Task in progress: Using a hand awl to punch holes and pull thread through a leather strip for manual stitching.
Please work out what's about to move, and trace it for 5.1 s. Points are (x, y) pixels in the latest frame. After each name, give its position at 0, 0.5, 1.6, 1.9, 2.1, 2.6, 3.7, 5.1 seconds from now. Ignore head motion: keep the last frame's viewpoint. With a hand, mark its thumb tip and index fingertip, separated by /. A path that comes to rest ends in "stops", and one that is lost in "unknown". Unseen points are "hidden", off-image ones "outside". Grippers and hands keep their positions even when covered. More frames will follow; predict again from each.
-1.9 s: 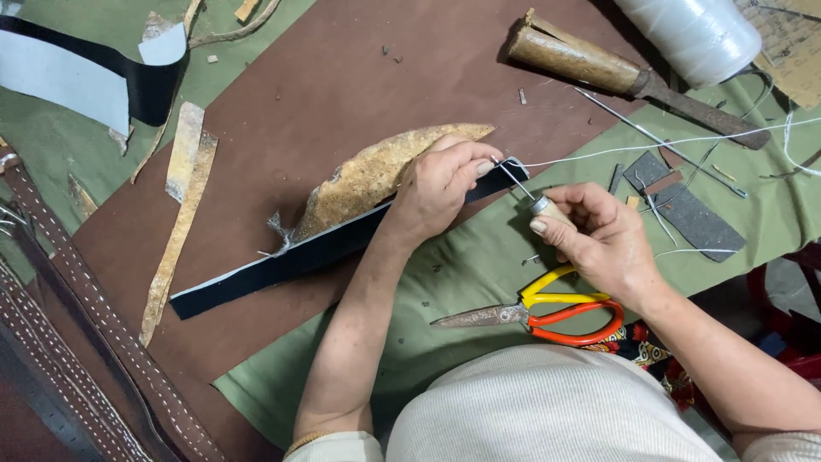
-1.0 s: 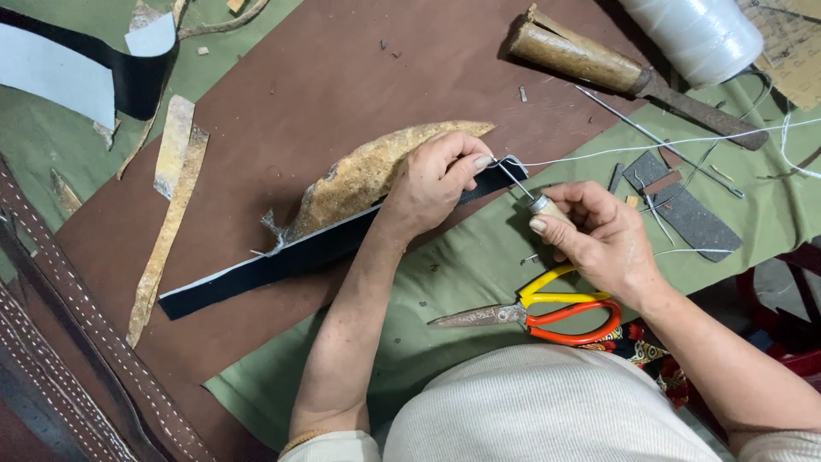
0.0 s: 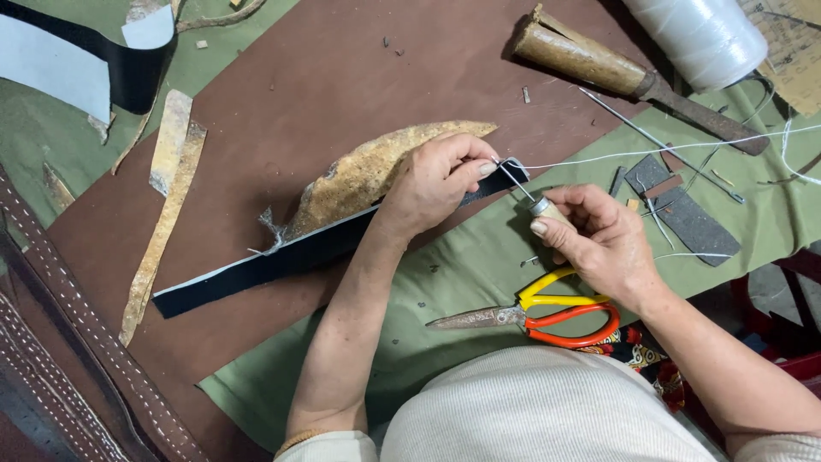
long black leather strip: (340, 240) (341, 239) (343, 239) (335, 242) (324, 244) (320, 244) (343, 233) (343, 239)
left hand: (488, 165)/(497, 164) (481, 154)/(488, 154) (480, 159)/(485, 161) (483, 154)/(492, 155) (488, 150)/(498, 152) (490, 143)/(498, 149) (506, 135)/(501, 147) (491, 154)/(490, 150)

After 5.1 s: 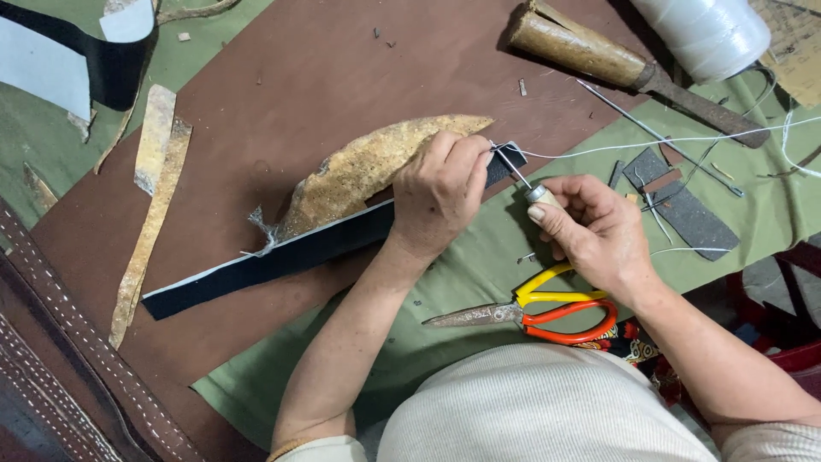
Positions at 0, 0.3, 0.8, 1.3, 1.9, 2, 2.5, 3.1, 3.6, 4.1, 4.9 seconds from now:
wooden-handled awl: (539, 196) (537, 202) (545, 199) (538, 207) (540, 212) (539, 207) (539, 209) (546, 222) (549, 198) (582, 213) (515, 175)
long black leather strip: (336, 239) (334, 243) (326, 248) (314, 253) (312, 252) (310, 250) stops
white thread: (641, 144) (631, 147) (635, 151) (638, 166) (655, 174) (655, 171) (660, 172) (650, 165) (650, 158) (644, 158) (625, 156)
left hand: (488, 150)/(487, 146) (480, 149)/(481, 142) (480, 150)/(479, 144) (469, 160)/(491, 154) (475, 167)/(503, 162) (472, 163)/(501, 158) (480, 155)/(507, 141) (483, 149)/(485, 122) (477, 153)/(478, 130) stops
right hand: (532, 210)/(540, 191) (541, 203)/(534, 200) (532, 217)/(550, 187) (542, 209)/(533, 206) (538, 217)/(539, 208) (536, 214)/(540, 204) (546, 206)/(539, 213) (554, 229)/(545, 225) (546, 213)/(554, 195) (565, 217)/(582, 200) (505, 158)/(499, 155)

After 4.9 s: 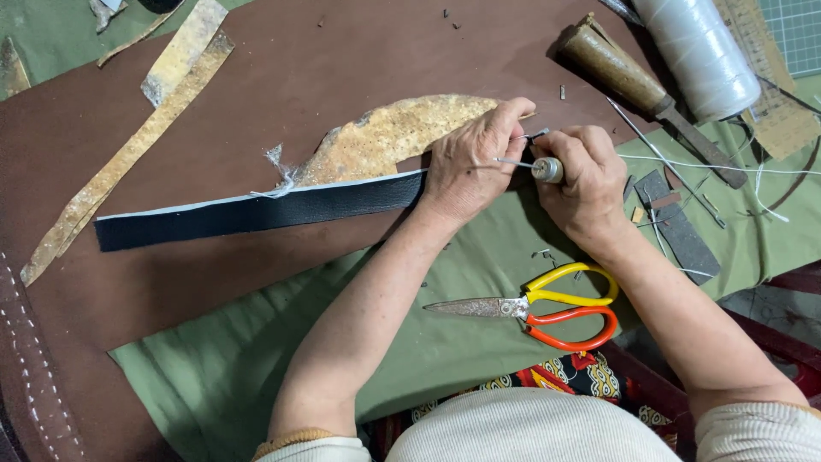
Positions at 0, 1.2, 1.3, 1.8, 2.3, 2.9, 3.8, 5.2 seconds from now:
wooden-handled awl: (546, 169) (554, 168) (571, 154) (621, 165) (572, 149) (584, 148) (584, 149) (613, 184)
white thread: (654, 159) (648, 167) (649, 167) (579, 163) (643, 166) (648, 168) (651, 167) (581, 155)
right hand: (537, 154)/(537, 146) (541, 158)/(541, 146) (538, 152)/(543, 141) (578, 164)/(581, 151) (540, 156)/(543, 152) (545, 161)/(552, 159) (539, 169)/(543, 166) (556, 209)/(560, 204)

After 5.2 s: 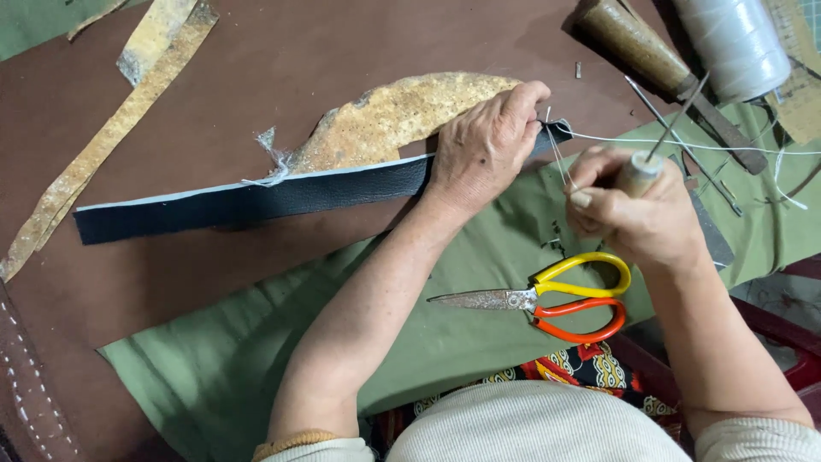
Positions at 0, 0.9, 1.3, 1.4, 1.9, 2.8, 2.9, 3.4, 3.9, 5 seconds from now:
wooden-handled awl: (640, 171) (629, 118) (613, 100) (614, 98) (608, 99) (619, 94) (618, 94) (646, 103) (625, 123) (598, 126)
long black leather strip: (327, 191) (344, 185) (348, 188) (350, 188) (358, 186) (373, 177) (374, 176) (371, 178) (370, 176) (362, 176)
white thread: (603, 139) (531, 193) (531, 193) (531, 193) (531, 193) (531, 193) (531, 193) (531, 193) (531, 193) (572, 130)
left hand: (530, 122)/(540, 101) (536, 123)/(544, 93) (542, 124)/(548, 107) (543, 125)/(545, 114) (542, 122)/(544, 120) (546, 121)/(549, 126) stops
right hand: (576, 198)/(580, 192) (586, 143)/(589, 108) (566, 127)/(576, 122) (568, 124)/(576, 120) (567, 124)/(573, 121) (571, 121)/(579, 120) (571, 121)/(579, 121) (636, 116)/(632, 92) (618, 130)/(610, 109) (591, 129)/(582, 112)

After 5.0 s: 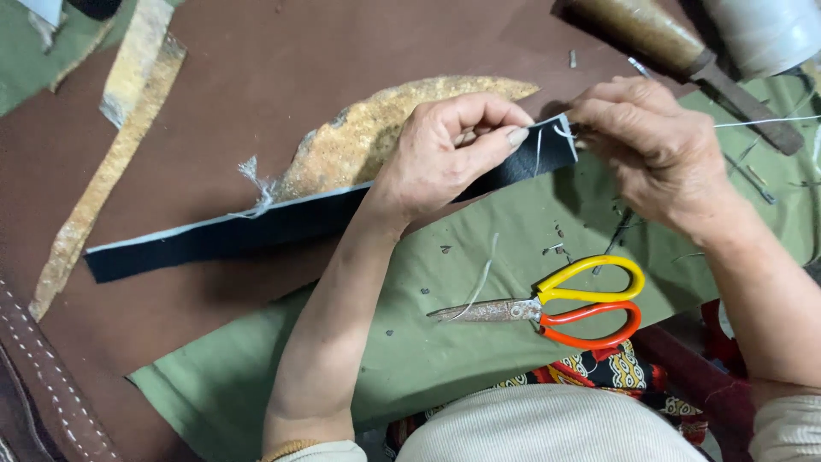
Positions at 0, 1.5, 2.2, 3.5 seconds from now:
long black leather strip: (333, 212) (384, 234) (395, 230) (406, 229)
white thread: (562, 132) (638, 189) (641, 199) (645, 205)
left hand: (519, 134)/(529, 139) (595, 183)/(591, 199) (605, 189)/(608, 199) (618, 189)/(610, 200)
right hand: (580, 134)/(569, 116) (638, 163)/(636, 184) (650, 166)/(646, 186) (659, 170)/(646, 191)

